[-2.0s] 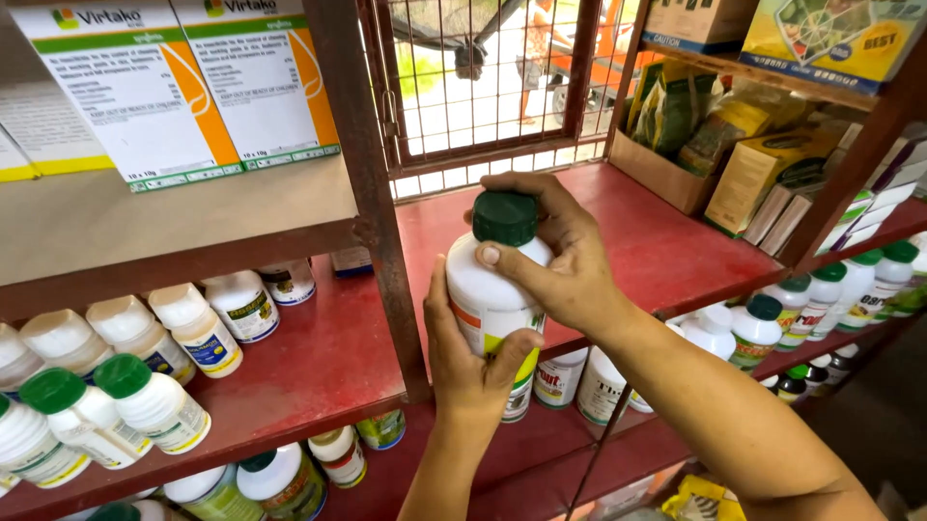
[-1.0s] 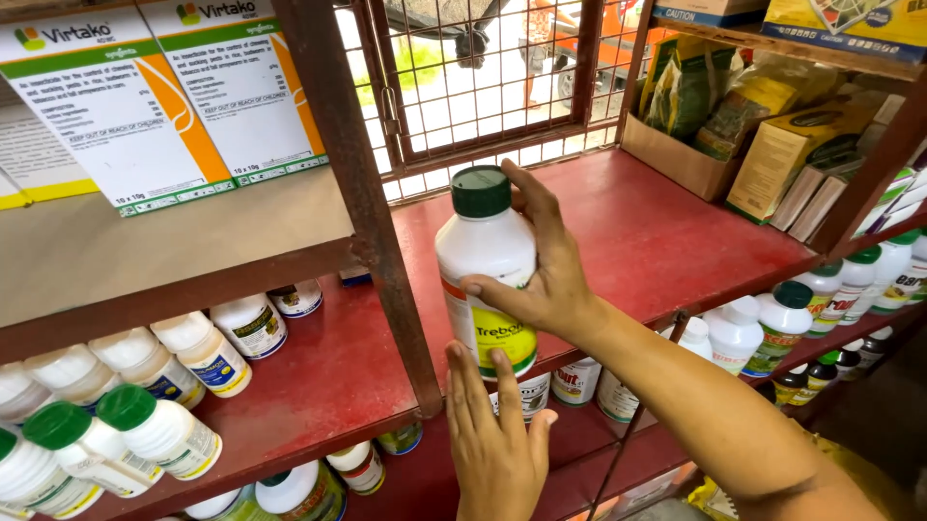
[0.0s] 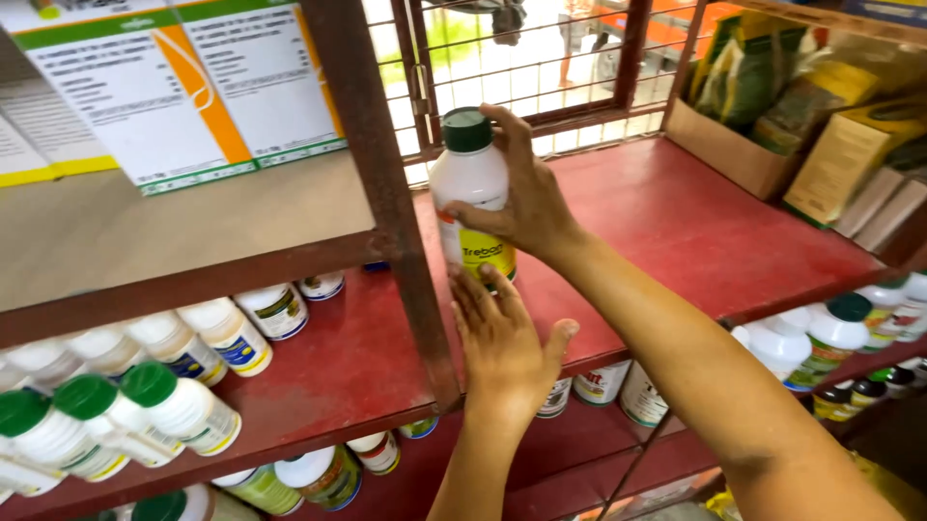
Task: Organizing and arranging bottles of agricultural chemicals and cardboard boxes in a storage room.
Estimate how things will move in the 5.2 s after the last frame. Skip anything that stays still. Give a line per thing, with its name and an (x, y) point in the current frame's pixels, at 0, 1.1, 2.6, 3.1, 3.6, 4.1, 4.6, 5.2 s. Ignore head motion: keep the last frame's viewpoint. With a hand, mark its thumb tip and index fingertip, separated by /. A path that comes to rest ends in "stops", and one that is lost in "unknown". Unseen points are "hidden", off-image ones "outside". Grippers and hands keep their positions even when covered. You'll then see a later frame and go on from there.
Trebon bottle with green cap and yellow label: (474, 203) (454, 174) stops
Excelpro bottle with dark cap and green label: (322, 473) (322, 473) hidden hidden outside (504, 293) (484, 282) (476, 274)
left hand: (572, 320)/(480, 268) (457, 492)/(438, 467) unknown
right hand: (447, 211)/(487, 106) (515, 479)/(515, 436) unknown

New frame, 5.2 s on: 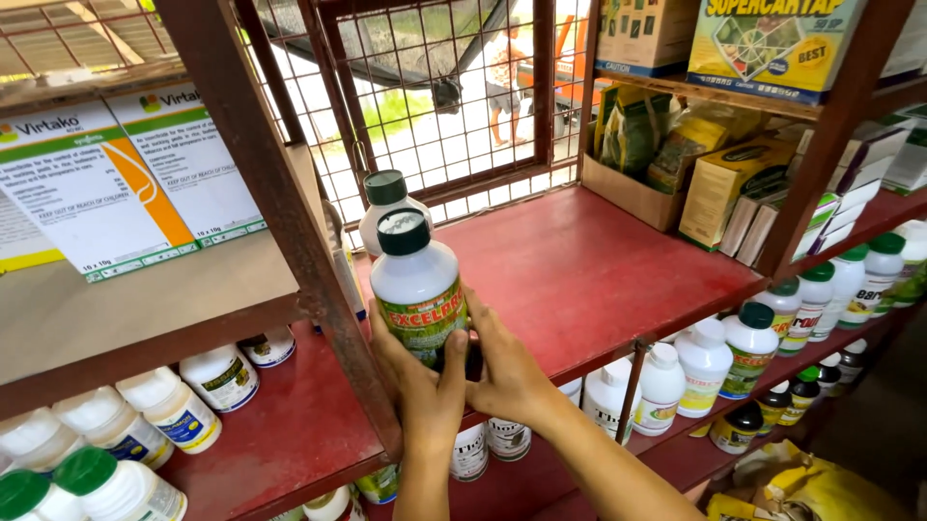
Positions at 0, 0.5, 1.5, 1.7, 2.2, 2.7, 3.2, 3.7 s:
left hand: (462, 333)/(370, 303) (461, 338)/(368, 303) (455, 328)/(365, 298) (455, 327)/(364, 298) (460, 323)/(370, 294) (463, 319)/(371, 298) (502, 459)/(478, 434) (476, 481)/(448, 463)
right hand: (448, 375)/(466, 274) (444, 369)/(471, 280) (442, 371)/(469, 277) (442, 371)/(473, 276) (444, 369)/(474, 277) (446, 356)/(470, 272) (506, 454)/(507, 402) (467, 455)/(466, 415)

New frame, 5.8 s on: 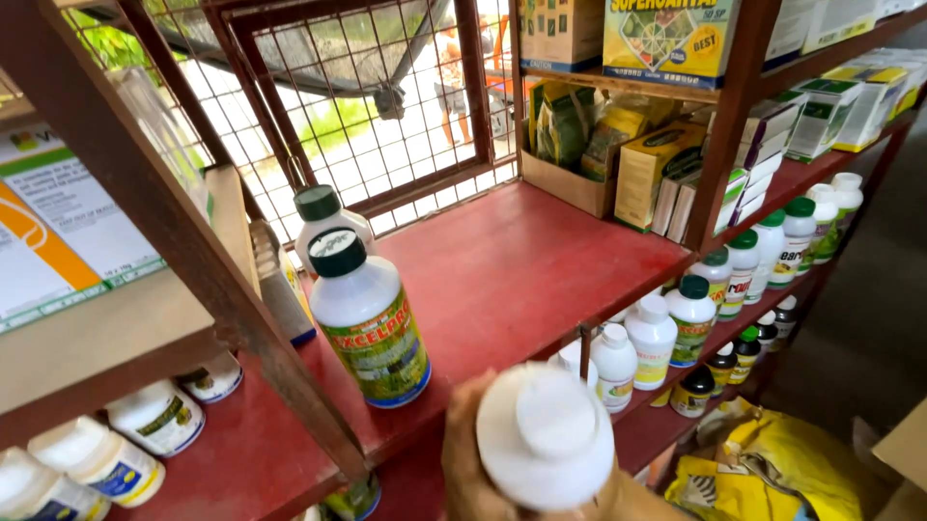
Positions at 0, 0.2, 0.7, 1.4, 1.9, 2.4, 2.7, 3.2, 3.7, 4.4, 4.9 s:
white Thor bottle with white cap: (545, 441) (523, 340) (470, 277) (470, 255) (463, 248) (461, 246) (452, 241) (442, 231) (424, 221) (428, 258) (428, 258)
left hand: (584, 493)/(482, 365) (557, 404)/(471, 301) (487, 315)/(419, 274) (503, 330)/(449, 281) (507, 334)/(484, 294) (508, 341)/(496, 304) (506, 339)/(493, 299) (502, 335)/(490, 298) (502, 323)/(464, 283) (525, 488)/(499, 449) (515, 461)/(474, 438)
right hand: (545, 505)/(554, 444) (519, 403)/(542, 319) (471, 335)/(497, 249) (469, 324)/(506, 246) (476, 321)/(506, 240) (493, 317)/(516, 254) (490, 313)/(504, 263) (488, 316)/(487, 284) (485, 324)/(468, 267) (523, 421)/(518, 405) (454, 423)/(459, 386)

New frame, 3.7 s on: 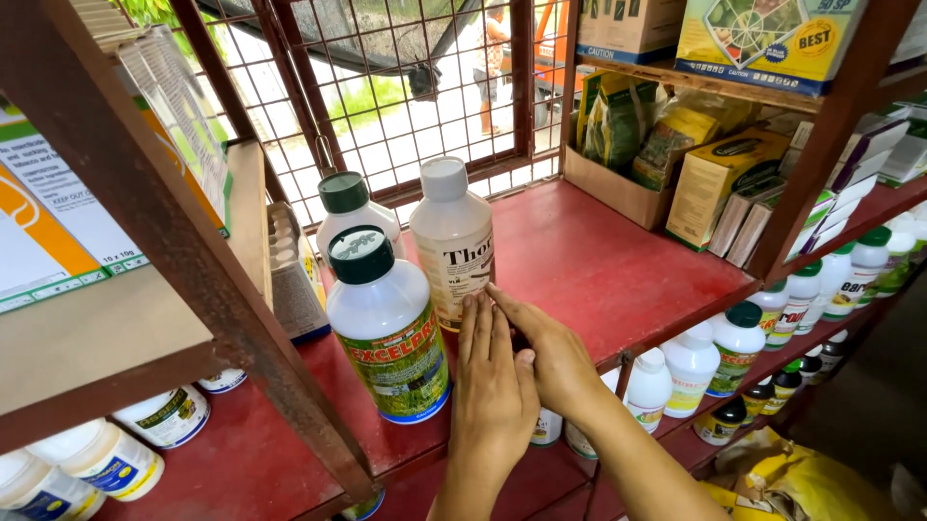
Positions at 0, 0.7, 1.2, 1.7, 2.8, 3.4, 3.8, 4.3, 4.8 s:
white Thor bottle with white cap: (453, 246) (451, 216) stops
white Thor bottle with white cap: (493, 472) (493, 472) (487, 473) (484, 463) (546, 514) (583, 394) (505, 328) (500, 306) (492, 292)
left hand: (527, 351)/(489, 301) outside/(509, 478) (522, 482)/(481, 452) (491, 445)/(466, 420) unknown
right hand: (508, 349)/(495, 284) (539, 455)/(536, 438) (463, 439)/(471, 401) (489, 481)/(478, 453) (527, 504)/(538, 447) (582, 346)/(612, 257) (477, 255)/(485, 196) (487, 252)/(483, 195) (478, 253)/(478, 196)

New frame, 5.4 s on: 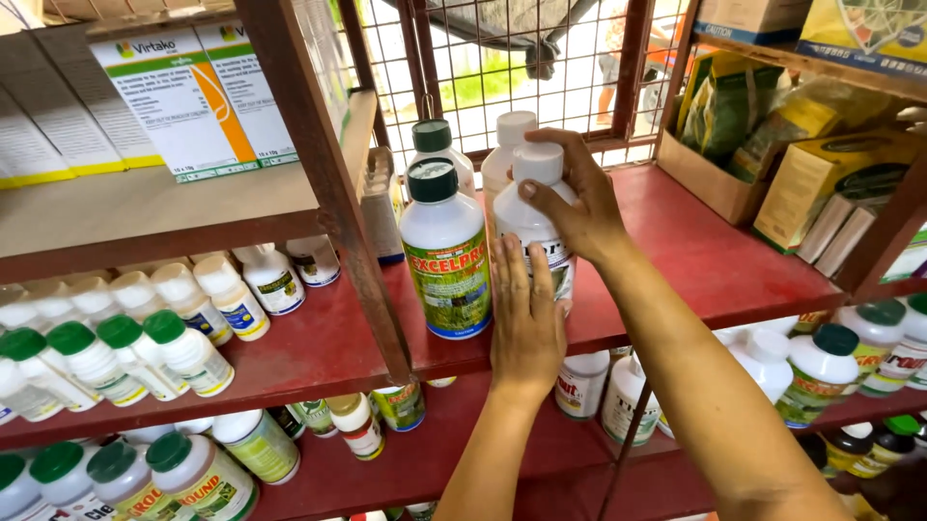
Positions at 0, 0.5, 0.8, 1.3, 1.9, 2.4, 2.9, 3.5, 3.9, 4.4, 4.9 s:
white bottle with purple-edged yellow label: (685, 393) (685, 393) (685, 393) (685, 393) (685, 393) (685, 393) (670, 400) (662, 447) (685, 443) (776, 383) (675, 256)
left hand: (567, 300)/(535, 247) (570, 303)/(534, 253) (560, 303)/(528, 253) (547, 302)/(530, 257) (621, 414)/(613, 392) (668, 481)/(649, 458) (671, 458)/(641, 441) (662, 441)/(644, 412) (692, 435)/(671, 405) (878, 388)/(865, 335) (783, 300)/(706, 227)
right hand: (524, 190)/(532, 141) (526, 191)/(541, 144) (531, 186)/(550, 142) (534, 192)/(557, 150) (649, 384)/(663, 338) (672, 381)/(669, 351) (692, 370)/(691, 342) (684, 446)/(690, 411) (705, 428)/(710, 406) (914, 366)/(900, 350) (757, 222)/(753, 202)

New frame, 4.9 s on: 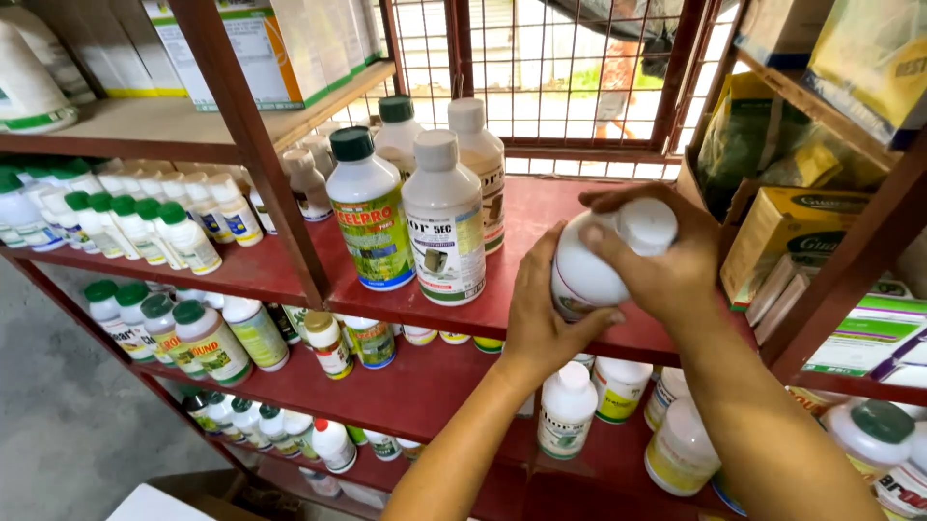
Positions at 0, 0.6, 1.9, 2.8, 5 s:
white bottle with purple-edged yellow label: (601, 260) (569, 221) (563, 211) (551, 193) (559, 196)
white Thor bottle with white cap: (566, 411) (566, 411) (566, 411) (566, 411) (609, 443)
left hand: (626, 322)/(556, 224) (581, 273)/(526, 203) (571, 260)/(549, 259) (570, 268)/(564, 223) unknown
right hand: (590, 228)/(602, 207) (591, 269)/(606, 228) (569, 293)/(573, 266) (558, 305)/(564, 243) (591, 453)/(625, 427)

